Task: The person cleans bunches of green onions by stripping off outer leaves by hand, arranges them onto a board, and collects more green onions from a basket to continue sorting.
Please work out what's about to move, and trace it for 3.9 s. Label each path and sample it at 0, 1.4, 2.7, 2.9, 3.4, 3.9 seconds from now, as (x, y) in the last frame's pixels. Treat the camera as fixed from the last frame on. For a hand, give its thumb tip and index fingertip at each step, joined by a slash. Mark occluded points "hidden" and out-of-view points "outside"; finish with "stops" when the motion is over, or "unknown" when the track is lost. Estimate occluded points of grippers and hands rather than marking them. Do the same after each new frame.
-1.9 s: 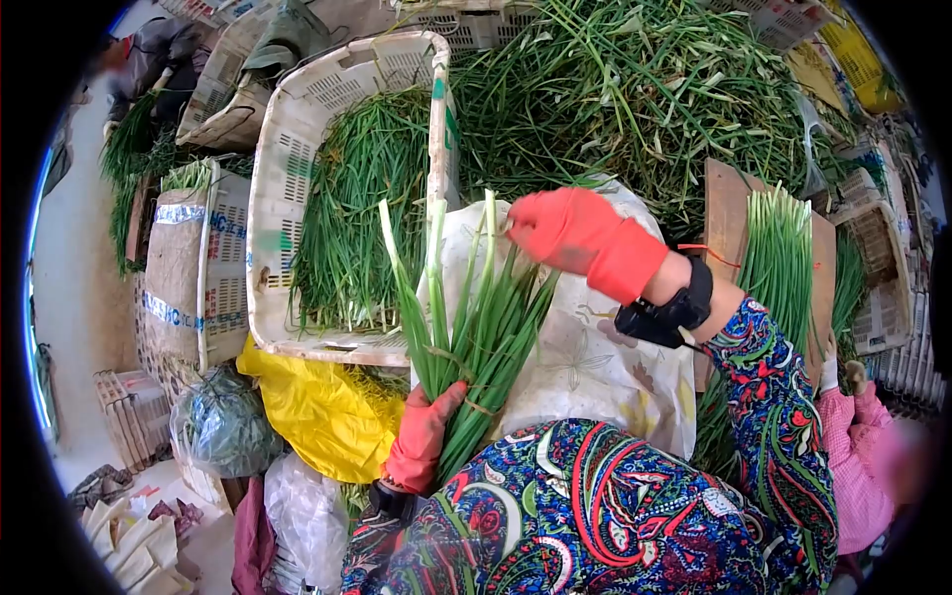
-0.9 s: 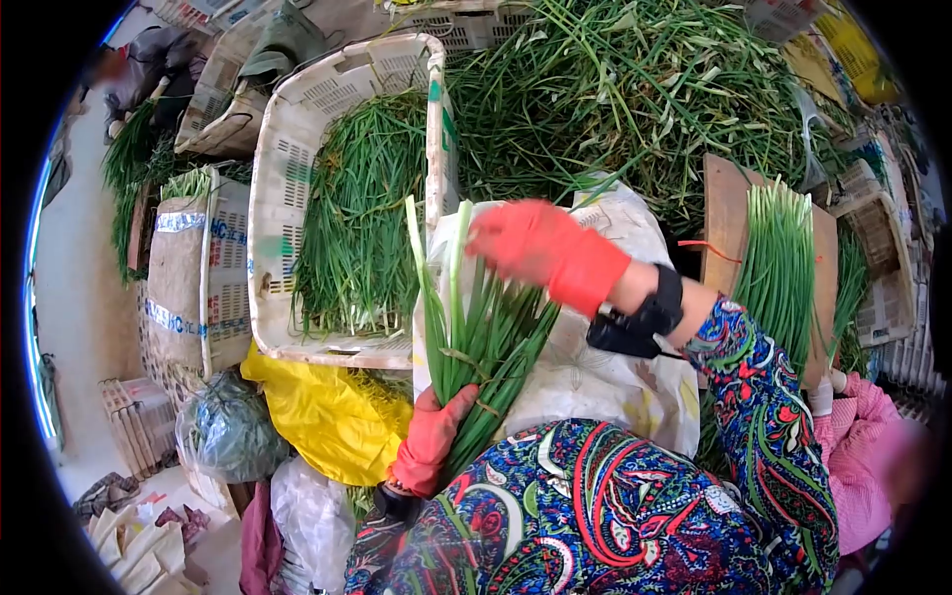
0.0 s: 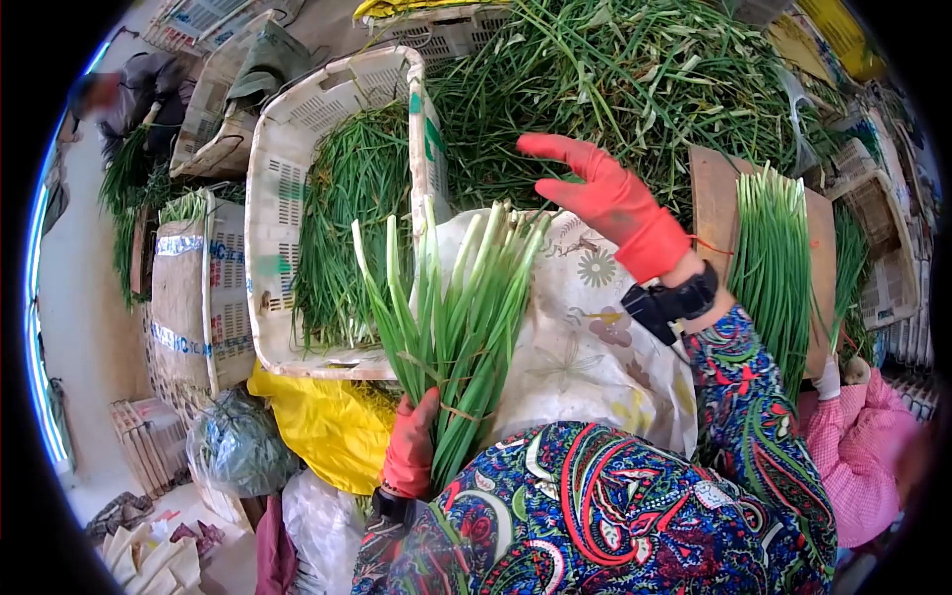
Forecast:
bunch of green onions: (449, 339) (442, 341) (468, 332) (472, 319) (613, 4) outside
left hand: (430, 394)/(437, 376) (454, 413)/(446, 373) (470, 412)/(481, 382) (468, 399)/(480, 354) (537, 136)/outside (459, 264)/(478, 214)
right hand: (539, 200)/(522, 157) (521, 277)/(497, 251) (471, 211)/(435, 182) (464, 175)/(431, 160) unknown

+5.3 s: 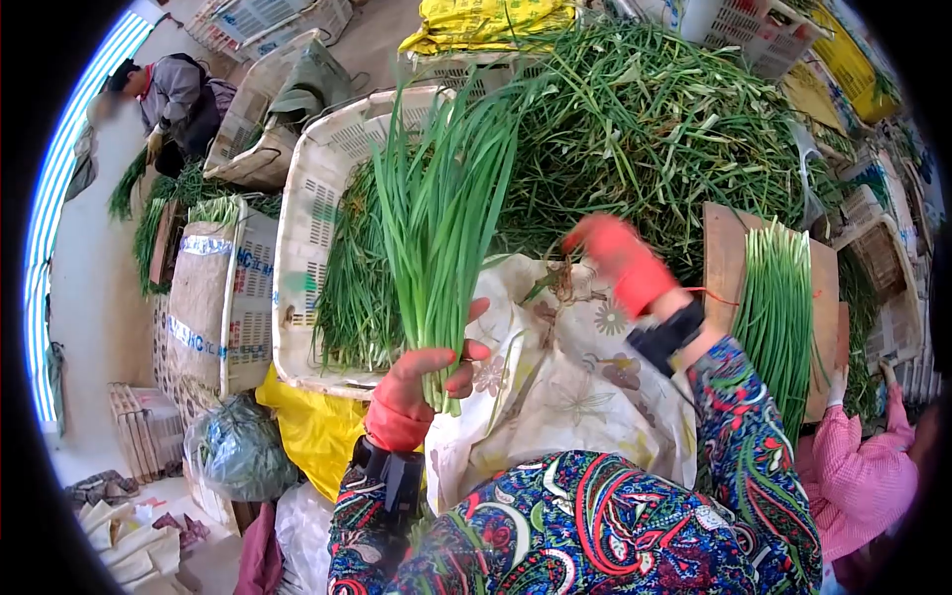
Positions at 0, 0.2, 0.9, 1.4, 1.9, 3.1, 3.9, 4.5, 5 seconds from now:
bunch of green onions: (442, 245) (443, 255) (457, 264) (462, 265) (429, 254) (435, 255) (504, 189) (469, 319) (471, 312)
left hand: (443, 358)/(476, 310) (455, 366)/(473, 316) (470, 380)/(479, 366) (469, 366)/(485, 333) (451, 340)/(466, 313) (461, 343)/(476, 345) (390, 319)/(399, 260) (347, 385)/(390, 341) (352, 393)/(357, 341)
right hand: (583, 246)/(574, 243) (633, 193)/(635, 173) (484, 319)/(497, 296) (545, 232)/(532, 222) (490, 366)/(484, 348) (497, 386)/(500, 393) (461, 279)/(430, 298) (708, 159)/(685, 152) (449, 358)/(436, 339)

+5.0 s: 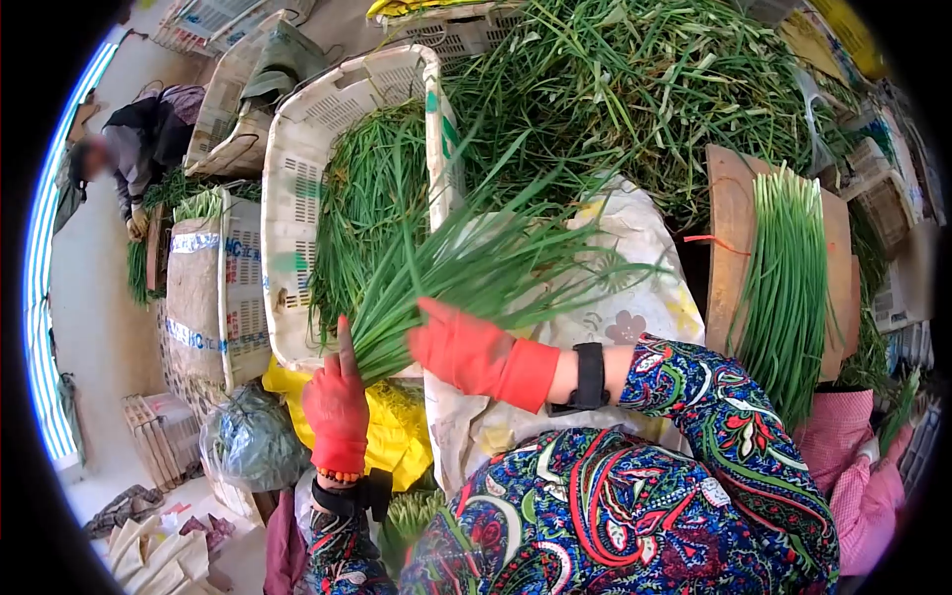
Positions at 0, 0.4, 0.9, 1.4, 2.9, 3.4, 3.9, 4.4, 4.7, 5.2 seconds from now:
bunch of green onions: (461, 275) (471, 244) (479, 278) (873, 234) (782, 270) (790, 251) hidden hidden hidden hidden
large bundle of untrimmed green onions: hidden hidden hidden hidden hidden hidden hidden hidden (392, 190) (415, 178)
left hand: (342, 376)/(338, 321) (348, 372)/(347, 323) (387, 458)/(375, 432) (452, 210)/(470, 162) (742, 151)/(752, 130) (365, 192)/(355, 168) (344, 326)/(342, 319) (353, 240)/(352, 233) (413, 194)/(403, 187) (445, 176)/(408, 163)
right hand: (438, 329)/(421, 310) (470, 320)/(427, 278) (450, 337)/(390, 306) (884, 327)/(900, 286) (825, 231)/(813, 241) (805, 188)/(803, 164) (420, 253)/(407, 242) (402, 199)/(402, 196) (397, 194)/(394, 189) (399, 193)/(392, 186)

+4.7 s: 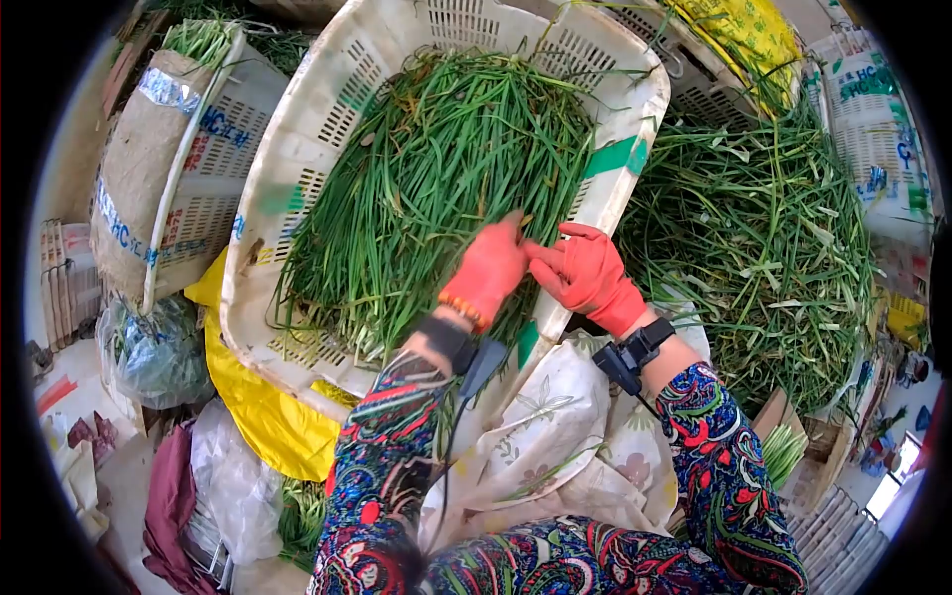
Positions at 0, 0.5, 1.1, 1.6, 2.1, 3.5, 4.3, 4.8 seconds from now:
large bundle of untrimmed green onions: (498, 208) (518, 191) (532, 170) (460, 220) (448, 239) (494, 287) (392, 308) (392, 308)
bunch of green onions: hidden hidden hidden hidden hidden (533, 216) (897, 317) outside
left hand: (529, 241)/(513, 212) (557, 217)/(519, 163) (536, 223)/(496, 166) (459, 322)/(401, 253) (413, 313)/(370, 231) (500, 185)/(514, 196) (374, 291)/(379, 249) outside
right hand: (538, 267)/(534, 249) (542, 267)/(538, 250) (567, 248)/(561, 219) (571, 124)/(522, 143) (537, 123)/(469, 144) (509, 244)/(498, 230) (909, 373)/(908, 349) outside

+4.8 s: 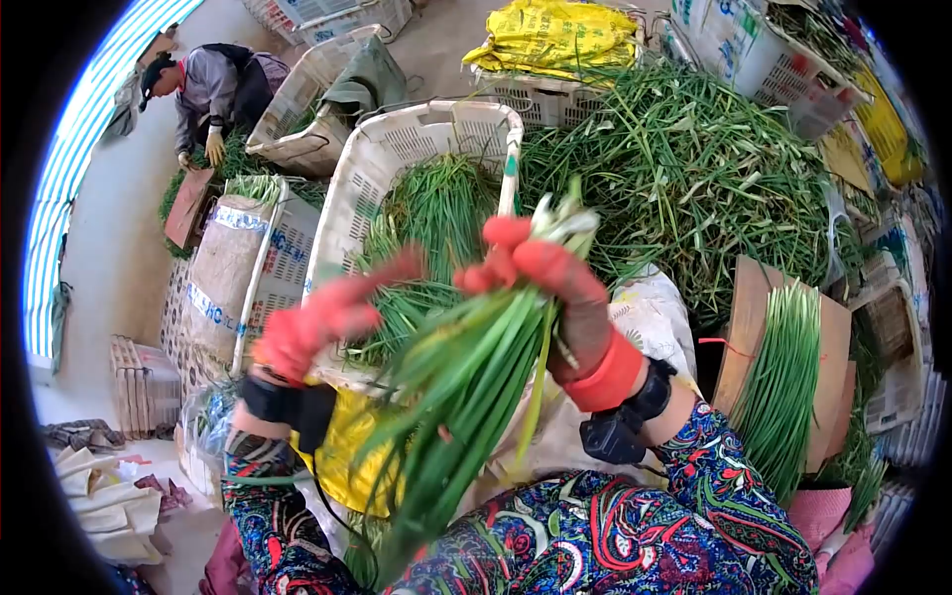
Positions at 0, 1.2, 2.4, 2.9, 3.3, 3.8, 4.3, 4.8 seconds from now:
bunch of green onions: (476, 364) (505, 303) (534, 342) (508, 353) stops
left hand: (372, 324)/(408, 267) (499, 240)/(531, 254) (480, 427)/(478, 413) (471, 424)/(469, 403) (471, 429)/(471, 408) (464, 430)/(459, 421) stops
right hand: (544, 244)/(492, 218) (596, 312)/(558, 309) (643, 224)/(625, 221) (573, 330)/(568, 295) (575, 278)/(572, 271) (598, 301)/(586, 281) (682, 257)/(673, 240) (714, 203)/(704, 196)

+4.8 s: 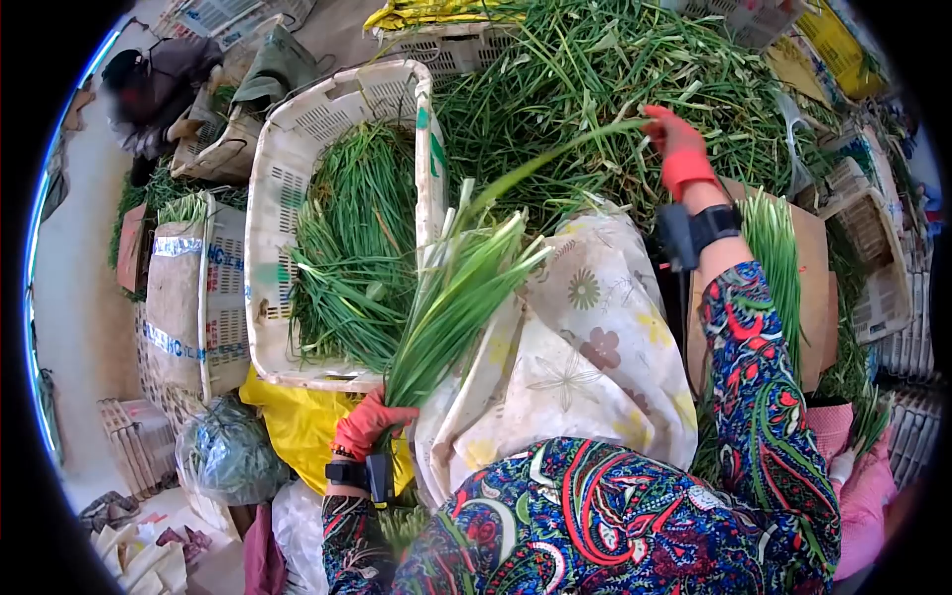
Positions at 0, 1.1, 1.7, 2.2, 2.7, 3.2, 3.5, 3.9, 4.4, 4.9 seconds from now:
left hand: (417, 413)/(411, 405) (415, 407)/(410, 395) (406, 406)/(401, 383) (409, 403)/(401, 380) (404, 407)/(398, 392) (410, 410)/(405, 400) (406, 406)/(401, 394) (401, 401)/(395, 392) (410, 408)/(404, 391) (424, 413)/(420, 401)
right hand: (647, 112)/(635, 107) (549, 160)/(544, 158) (518, 255)/(498, 244) (490, 223)/(497, 225) (616, 104)/(626, 107) (520, 247)/(511, 250) (547, 197)/(541, 221) (488, 181)/(474, 193) (524, 233)/(515, 211) (573, 176)/(557, 186)

